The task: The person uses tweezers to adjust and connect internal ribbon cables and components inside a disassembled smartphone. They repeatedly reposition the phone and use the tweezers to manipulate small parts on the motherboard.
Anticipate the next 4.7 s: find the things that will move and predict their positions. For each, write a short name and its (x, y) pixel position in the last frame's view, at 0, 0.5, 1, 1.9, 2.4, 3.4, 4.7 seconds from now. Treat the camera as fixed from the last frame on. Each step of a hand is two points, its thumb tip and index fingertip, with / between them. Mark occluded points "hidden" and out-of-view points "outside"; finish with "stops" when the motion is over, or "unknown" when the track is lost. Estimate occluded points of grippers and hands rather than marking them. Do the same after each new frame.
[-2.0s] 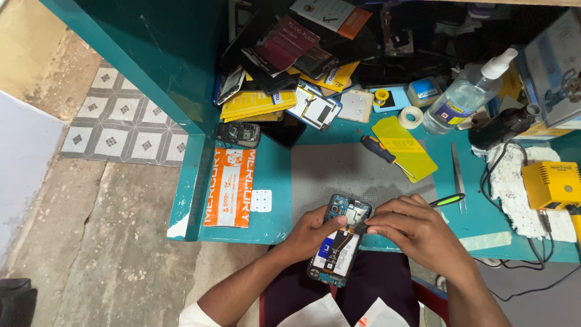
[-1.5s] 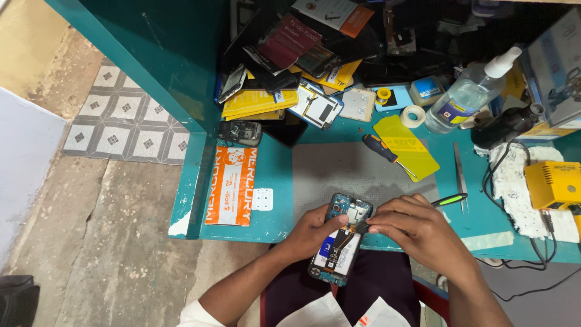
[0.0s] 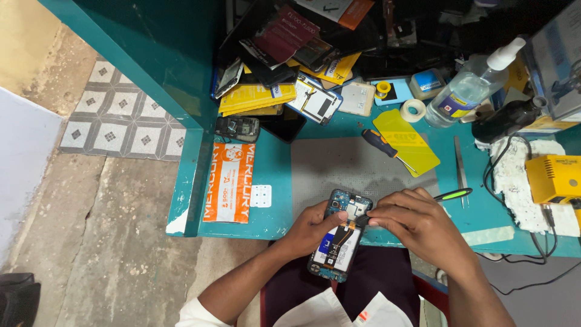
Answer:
right hand: (376, 227)/(370, 217) (376, 227)/(369, 217) (375, 226)/(370, 215) (375, 228)/(370, 215) (374, 227)/(370, 213) (374, 227)/(370, 214) (375, 210)/(377, 200)

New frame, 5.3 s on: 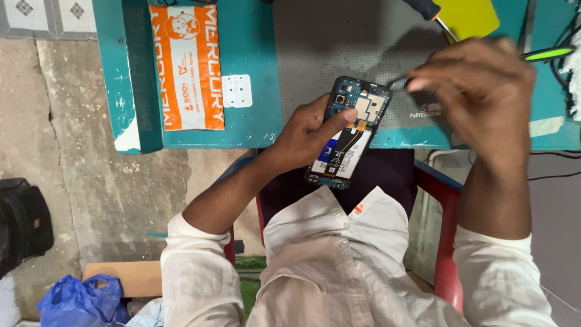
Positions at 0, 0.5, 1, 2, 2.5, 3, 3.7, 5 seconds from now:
disassembled smartphone: (349, 133) (350, 135) (349, 134) (350, 135) (351, 131) (343, 120) (328, 106) (340, 102)
green and black toothbrush: (528, 56) (517, 57) (489, 63) (469, 72) (431, 97) (380, 93) hidden (414, 58)
left hand: (350, 115)/(357, 109) (350, 119)/(359, 111) (348, 117)/(358, 113) (348, 120)/(358, 114) (346, 117)/(358, 111) (333, 106)/(344, 99) (316, 108)/(323, 107) (297, 130)/(315, 105)
right hand: (420, 75)/(416, 74) (420, 95)/(417, 95) (431, 91)/(412, 95) (431, 89)/(427, 87) (421, 73)/(431, 70) (391, 102)/(383, 65) (355, 121)/(362, 81) (427, 68)/(445, 55)

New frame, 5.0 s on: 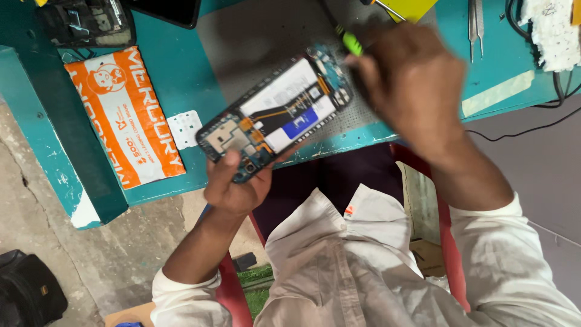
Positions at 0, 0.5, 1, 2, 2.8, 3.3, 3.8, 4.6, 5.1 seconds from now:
disassembled smartphone: (274, 113) (295, 115) (288, 120) (294, 128) (292, 138) (288, 138) (289, 138) (291, 135) (293, 135)
metal tweezers: (476, 20) hidden hidden (346, 155) (355, 157) (345, 158) (344, 158) (337, 153) (333, 159)
left hand: (232, 153)/(248, 120) (271, 141)/(271, 97) (273, 142)/(275, 100) (278, 147)/(286, 109) (279, 155)/(293, 117) (276, 156)/(291, 118) (277, 156)/(292, 118) (282, 150)/(289, 114) (284, 153)/(289, 115)

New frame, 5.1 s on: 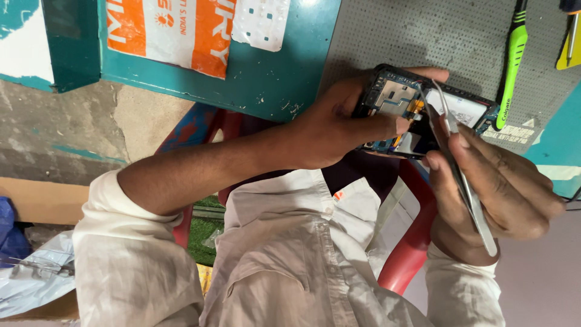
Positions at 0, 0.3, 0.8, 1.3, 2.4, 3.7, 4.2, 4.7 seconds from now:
disassembled smartphone: (425, 114) (425, 114) (424, 113) (427, 112) (428, 112) (437, 115) (436, 114) (436, 128)
metal tweezers: (461, 169) (457, 166) (439, 161) (441, 161) (456, 164) outside stops
left hand: (401, 129)/(432, 85) (401, 130)/(432, 88) (401, 129)/(432, 89) (404, 128)/(434, 86) (404, 128)/(433, 89) (398, 114)/(423, 76) (403, 96)/(422, 71) (389, 126)/(413, 87)
right hand: (432, 155)/(459, 137) (431, 151)/(453, 137) (416, 143)/(432, 137) (424, 144)/(440, 138) (427, 154)/(448, 141) unknown

